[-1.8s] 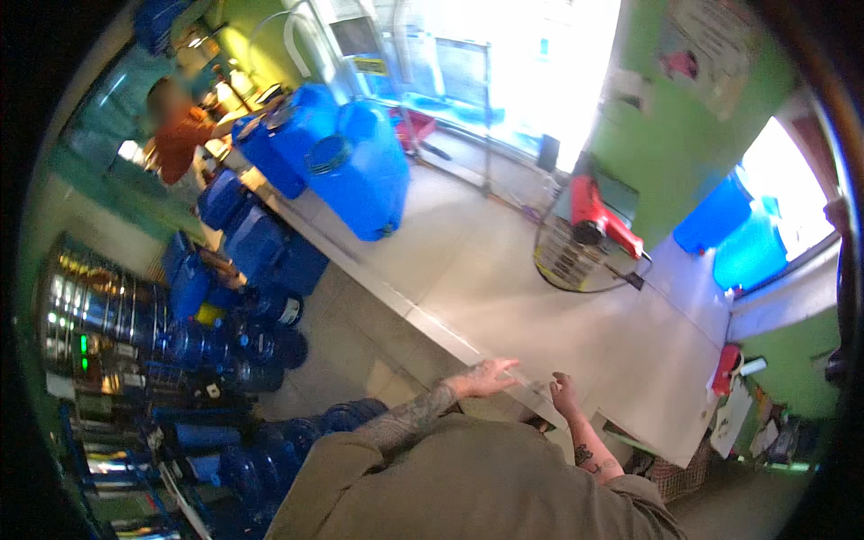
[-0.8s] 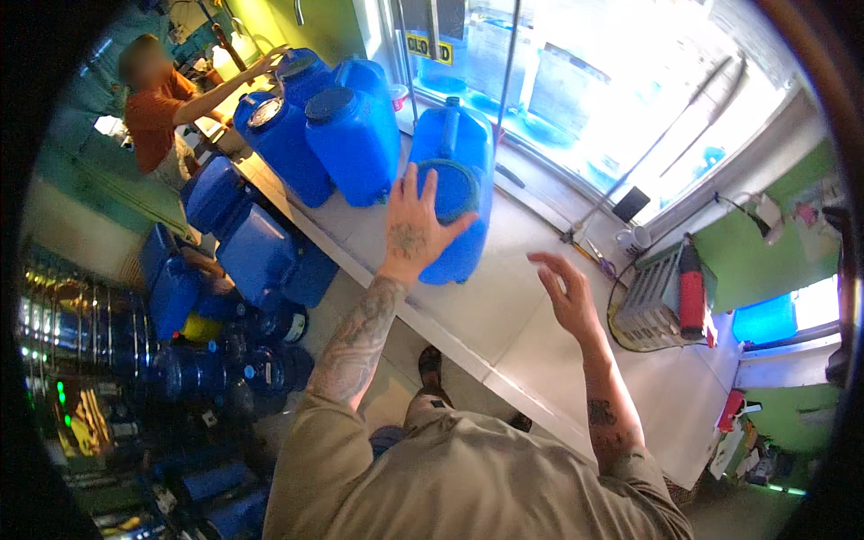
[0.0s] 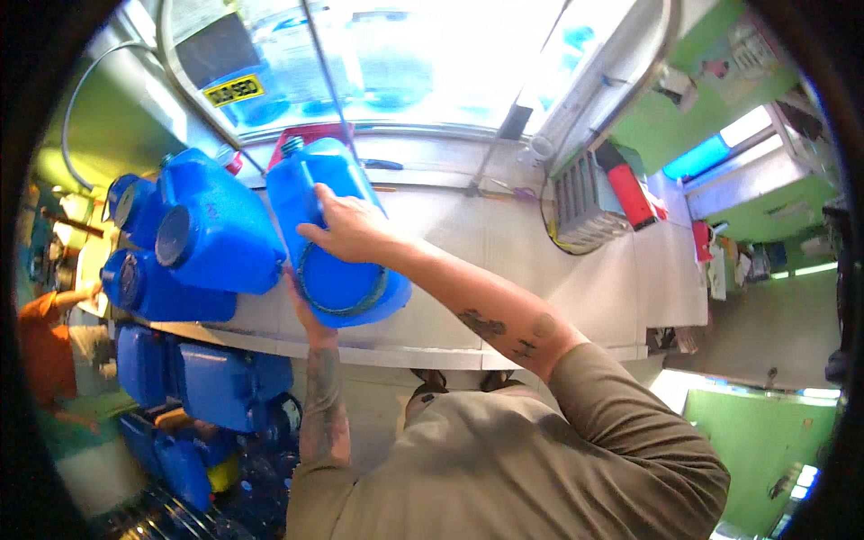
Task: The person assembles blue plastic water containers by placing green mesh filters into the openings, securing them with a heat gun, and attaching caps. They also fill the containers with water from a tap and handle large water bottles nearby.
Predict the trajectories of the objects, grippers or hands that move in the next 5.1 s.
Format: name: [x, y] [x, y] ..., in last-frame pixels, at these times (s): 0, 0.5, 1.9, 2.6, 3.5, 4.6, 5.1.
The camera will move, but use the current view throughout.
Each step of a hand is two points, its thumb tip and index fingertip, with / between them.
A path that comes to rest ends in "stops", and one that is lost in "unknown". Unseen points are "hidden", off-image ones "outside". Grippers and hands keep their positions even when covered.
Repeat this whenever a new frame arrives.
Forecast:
blue water container with blue cap: [332, 232] [403, 254] [698, 262] [705, 202] [704, 194] stops
blue water container with dark cap: [219, 227] [219, 227] [219, 227] [219, 227] [217, 228] [219, 226] [243, 228]
left hand: [289, 277]/[300, 256] [359, 324]/[346, 305] [704, 235]/[686, 202] [692, 284]/[683, 269] [219, 234]/[184, 229] [155, 235]/[170, 218] [219, 238]/[200, 233]
right hand: [302, 235]/[326, 192] [423, 251]/[394, 218] [720, 294]/[736, 289] [724, 201]/[734, 207] [495, 324]/[491, 319] [175, 204]/[191, 182] [194, 222]/[191, 195]

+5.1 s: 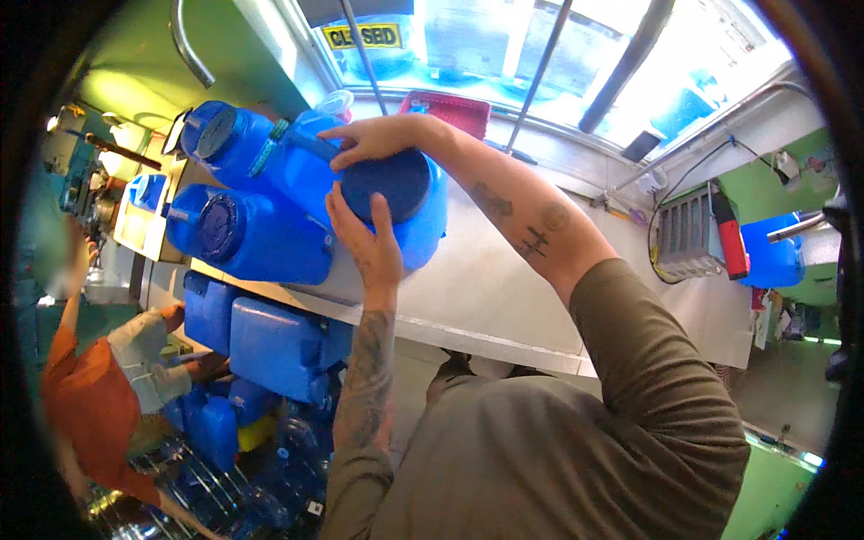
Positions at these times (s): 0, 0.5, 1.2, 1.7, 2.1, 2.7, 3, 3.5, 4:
blue water container with dark cap: [371, 189] [496, 227] [590, 281] [582, 278] [571, 273] [553, 270] [543, 266] [518, 255] [510, 254]
small clear drawer of green seals: hidden hidden hidden [673, 272] [681, 281] [686, 270] [685, 270] [675, 282] [696, 296]
left hand: [383, 199]/[338, 186] [519, 335]/[475, 257] [482, 300]/[463, 250] [461, 332]/[430, 285] [458, 332]/[438, 277] [452, 320]/[442, 268] [450, 315]/[443, 268] [440, 298]/[434, 260] [459, 297]/[438, 262]
right hand: [331, 171]/[320, 137] [480, 243]/[488, 186] [639, 293]/[641, 278] [657, 284]/[665, 266] [669, 309]/[667, 304] [676, 312]/[673, 311] [684, 285]/[685, 274] [668, 276]/[668, 272] [688, 281]/[690, 275]

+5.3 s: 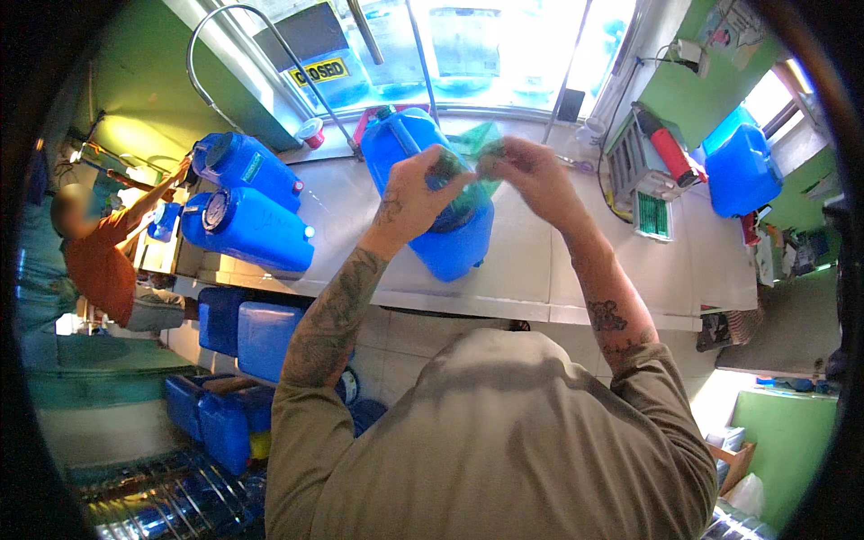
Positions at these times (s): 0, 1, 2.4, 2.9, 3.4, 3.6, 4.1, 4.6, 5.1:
red heat gun: [671, 153] [671, 153] [671, 153] [671, 153] [671, 153] [663, 153] [635, 205] [613, 218] [576, 143]
green plastic seal band: [468, 162] [445, 175] [471, 189] [459, 194] [456, 194] [450, 196] [438, 203] stops
left hand: [460, 191]/[456, 160] [411, 187]/[411, 178] [461, 194]/[458, 157] [435, 171]/[417, 149] [437, 186]/[409, 156] [406, 185]/[372, 160] [446, 236]/[386, 199] [445, 234]/[398, 195] [437, 234]/[401, 195]
right hand: [488, 163]/[475, 152] [488, 167]/[488, 154] [544, 186]/[535, 176] [639, 241]/[640, 243] [679, 167]/[676, 153] [672, 169]/[668, 156] [619, 238]/[613, 232] [621, 243]/[606, 241] [596, 158]/[586, 159]

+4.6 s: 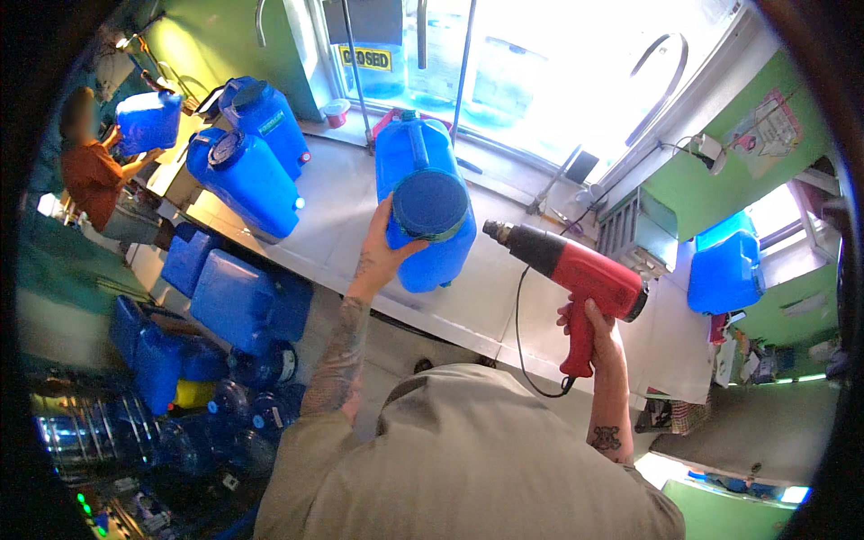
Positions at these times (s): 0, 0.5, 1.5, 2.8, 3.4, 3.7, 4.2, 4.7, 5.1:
blue water container with dark cap: [424, 202] [426, 203] [426, 207] [426, 207] [426, 207] [440, 200] [436, 184] [420, 182] [415, 181]
red heat gun: [583, 271] [569, 193] [582, 248] [667, 259] [646, 226] [656, 228] stops
green plastic seal band: [431, 211] [431, 209] [430, 209] [430, 209] [430, 209] [432, 210] [450, 195] [438, 197] [429, 199]
left hand: [424, 244]/[394, 194] [417, 241]/[396, 195] [389, 209]/[380, 182] [340, 194]/[311, 179] [387, 203]/[351, 184] [431, 236]/[418, 190] [418, 245]/[395, 177] [436, 266]/[441, 206] [424, 252]/[435, 198]
right hand: [585, 300]/[572, 295] [585, 215]/[576, 214] [594, 285]/[589, 272] [664, 279]/[666, 256] [652, 244]/[648, 221] [671, 242]/[678, 218] [443, 195]/[438, 171] [414, 202]/[426, 178] [429, 202]/[443, 172]

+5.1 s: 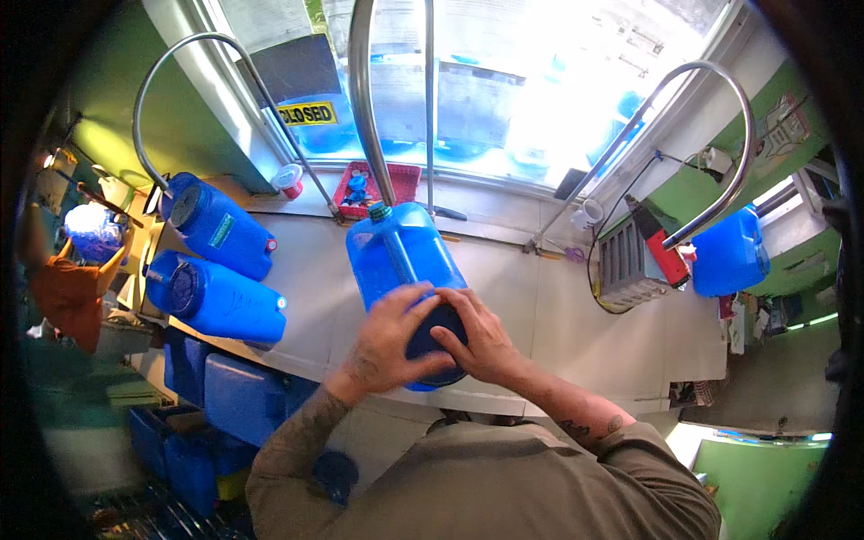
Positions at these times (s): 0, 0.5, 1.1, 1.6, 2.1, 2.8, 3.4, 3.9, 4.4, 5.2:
blue water container with dark cap: [405, 286] [416, 292] [408, 284] [406, 287] [443, 326] [618, 357] [711, 337] [725, 274] [724, 263] [724, 263]
green plastic seal band: [435, 340] [439, 344] [439, 344] hidden hidden [672, 356] [745, 364] [749, 276] hidden hidden
left hand: [440, 384]/[437, 319] [414, 371]/[395, 317] [433, 385]/[441, 332] [331, 220]/[353, 218] [341, 313]/[347, 296] [572, 406]/[544, 384] [705, 314]/[698, 281] [689, 342]/[685, 319] [568, 410]/[558, 395] [254, 330]/[226, 319]
right hand: [432, 329]/[439, 287] [432, 309]/[420, 272] [431, 325]/[433, 303] [394, 381]/[389, 319] [516, 397]/[484, 365] [686, 385]/[687, 353] [726, 379]/[742, 354] [734, 273]/[747, 266] [568, 403]/[564, 396] [419, 341]/[413, 329]

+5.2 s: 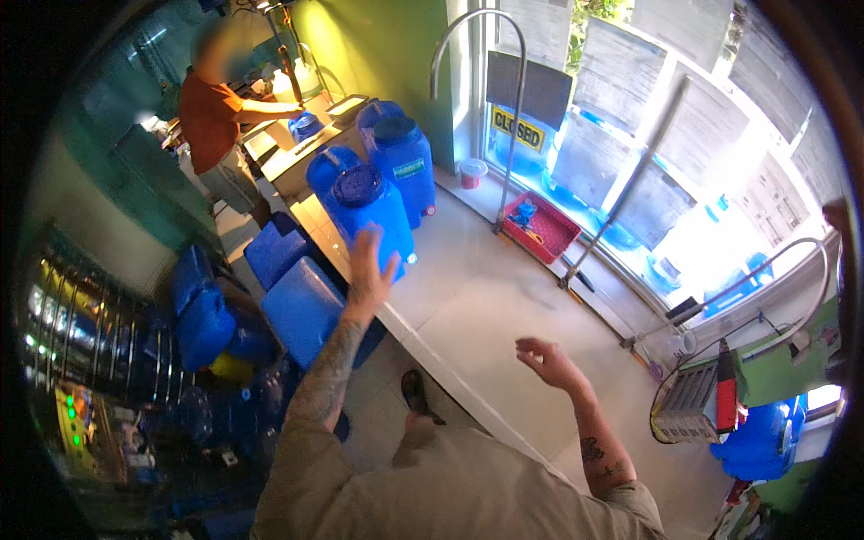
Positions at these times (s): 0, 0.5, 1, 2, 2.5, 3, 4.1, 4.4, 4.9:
blue water container with white spigot: [362, 213] [385, 221] [518, 314] [574, 356] [578, 346] [584, 351] [576, 357] [602, 372] [579, 381]
blue water container with green label: [398, 159] [398, 159] [401, 164] [462, 238] stops
round blue screw cap: [356, 186] hidden hidden [572, 322] [596, 307] [561, 443] [564, 472] stops
left hand: [396, 257]/[380, 232] [367, 226]/[374, 213] [404, 119]/[382, 115] [578, 283]/[581, 279] [594, 321]/[596, 262] [626, 363]/[640, 337] [525, 302]/[533, 298] [538, 324]/[547, 325] [569, 323]/[573, 308]
right hand: [519, 355]/[518, 344] [379, 207]/[384, 184] [554, 313]/[580, 289] [615, 355]/[633, 342] [619, 342]/[639, 331] [575, 446]/[585, 439] [609, 446]/[651, 435] [596, 431]/[653, 417] [644, 420]/[638, 423]

